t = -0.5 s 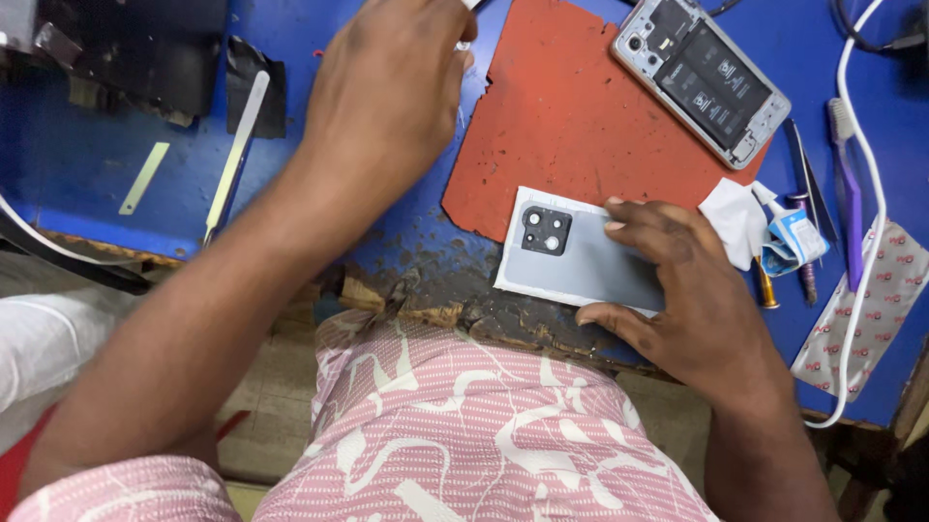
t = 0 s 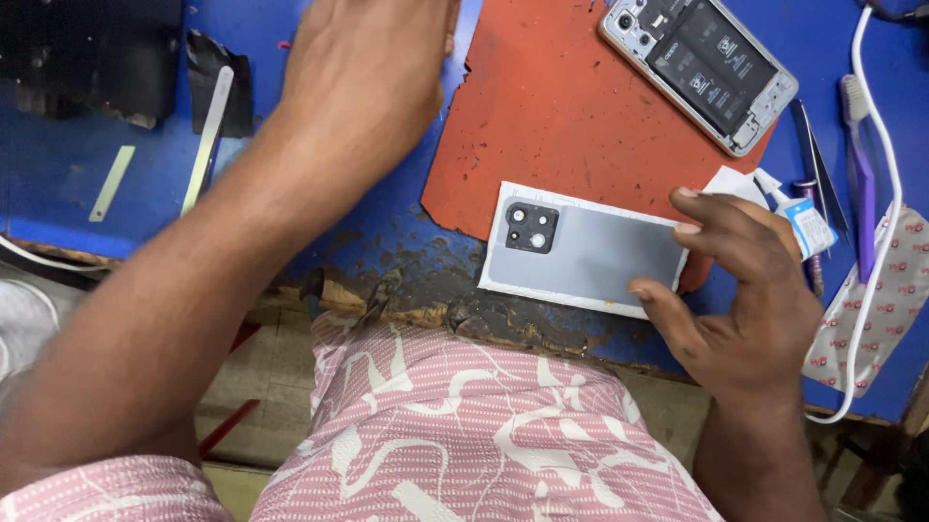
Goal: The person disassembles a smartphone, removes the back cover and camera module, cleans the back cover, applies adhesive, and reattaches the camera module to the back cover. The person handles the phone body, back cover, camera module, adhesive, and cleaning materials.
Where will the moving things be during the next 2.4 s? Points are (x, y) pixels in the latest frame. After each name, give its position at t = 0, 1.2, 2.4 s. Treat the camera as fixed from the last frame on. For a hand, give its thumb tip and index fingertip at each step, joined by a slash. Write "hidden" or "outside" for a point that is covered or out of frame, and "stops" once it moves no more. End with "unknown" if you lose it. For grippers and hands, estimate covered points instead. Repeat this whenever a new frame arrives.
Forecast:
left hand: (420, 26)/(438, 11) (513, 267)/(534, 198) (513, 252)/(542, 174)
right hand: (630, 274)/(695, 228) (564, 262)/(568, 251) (554, 276)/(543, 251)

